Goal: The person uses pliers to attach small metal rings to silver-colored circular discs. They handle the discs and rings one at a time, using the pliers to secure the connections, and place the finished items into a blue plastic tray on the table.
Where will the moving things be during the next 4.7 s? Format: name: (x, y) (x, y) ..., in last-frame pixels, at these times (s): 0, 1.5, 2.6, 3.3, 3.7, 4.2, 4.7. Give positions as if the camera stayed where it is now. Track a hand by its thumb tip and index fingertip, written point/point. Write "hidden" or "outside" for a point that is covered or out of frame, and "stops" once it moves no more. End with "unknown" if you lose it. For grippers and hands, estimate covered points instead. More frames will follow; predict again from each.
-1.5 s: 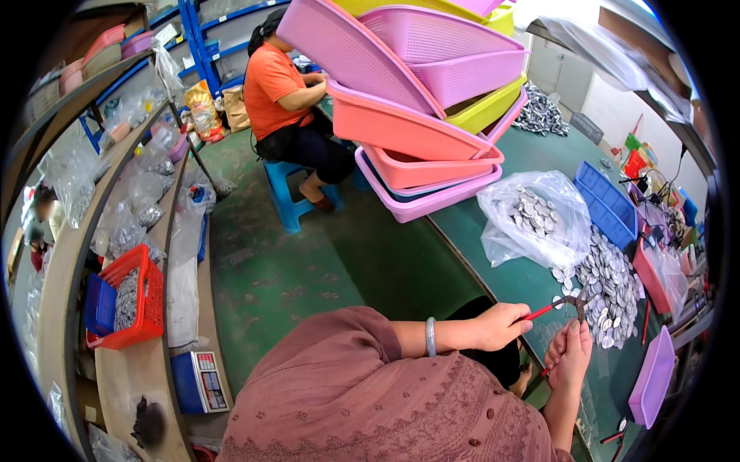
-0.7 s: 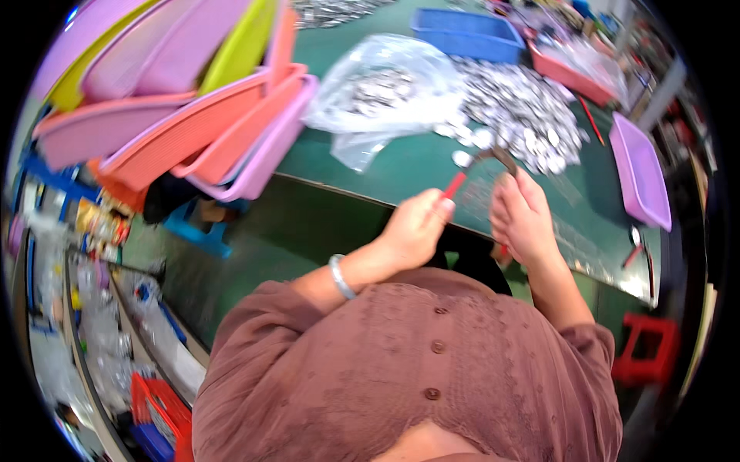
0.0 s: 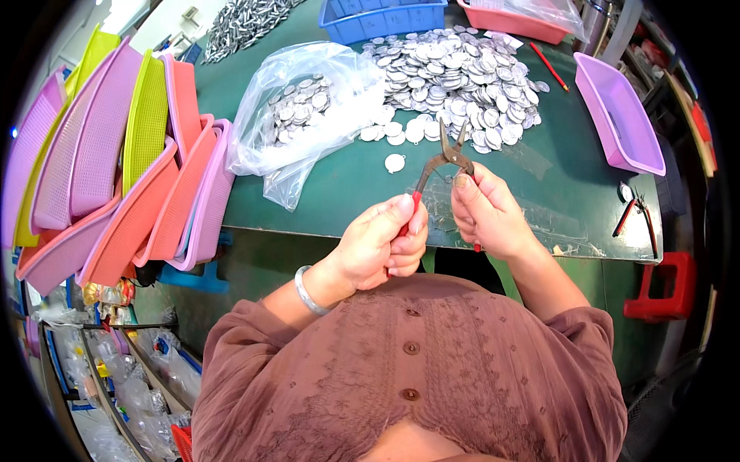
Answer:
red-handled needle-nose pliers: (449, 157) (464, 139) (474, 148) (456, 139) (442, 129) (437, 130) (448, 141)
left hand: (406, 195)/(411, 230) (430, 175)/(430, 204) (443, 175)/(439, 202) (425, 168)/(427, 189) (405, 169)/(412, 174) (407, 161)/(404, 170) (414, 177)/(409, 197)
right hand: (460, 176)/(457, 191) (470, 160)/(460, 164) (474, 171)/(472, 185) (459, 163)/(459, 177) (452, 147)/(450, 166) (458, 150)/(455, 182) (462, 157)/(464, 186)

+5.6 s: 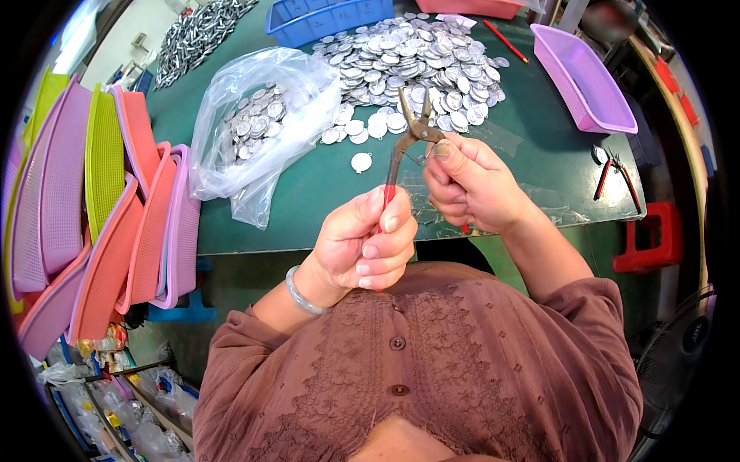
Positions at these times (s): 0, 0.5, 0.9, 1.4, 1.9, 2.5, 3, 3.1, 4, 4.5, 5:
red-handled needle-nose pliers: (416, 132) (416, 136) (418, 138) (431, 135) (427, 145) (430, 147) (431, 150) (431, 150) (434, 145) (409, 149) (403, 163)
left hand: (375, 184)/(384, 224) (383, 178)/(389, 213) (385, 175)/(387, 200) (407, 174)/(404, 180) (405, 190)/(399, 193) (407, 188)/(401, 194) (407, 189)/(402, 196) (405, 189)/(403, 193) (412, 189)/(407, 190) (384, 199)/(382, 202) (375, 212)/(382, 221)
right hand: (442, 139)/(454, 177) (436, 146)/(434, 173) (432, 153)/(424, 165) (448, 147)/(452, 171) (445, 155)/(448, 179) (446, 157)/(447, 180) (445, 160)/(446, 182) (444, 160)/(446, 182) (453, 155)/(454, 179) (439, 154)/(443, 183) (435, 169)/(440, 199)

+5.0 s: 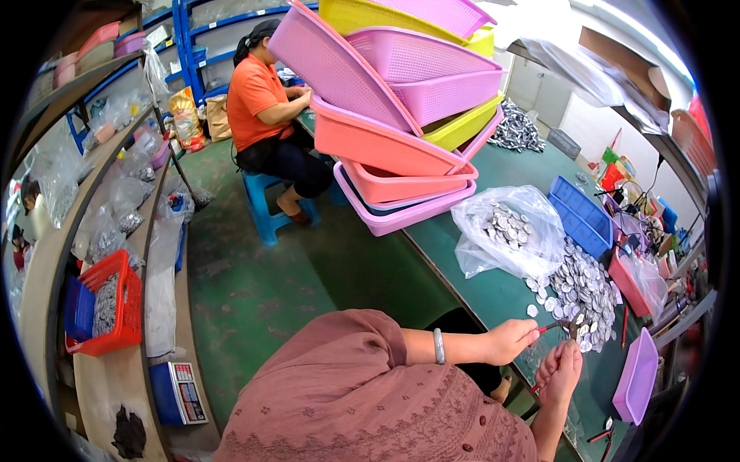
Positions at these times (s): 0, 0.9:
red-handled needle-nose pliers: (569, 326) (584, 337)
left hand: (539, 333)/(530, 341) (553, 348)/(539, 363)

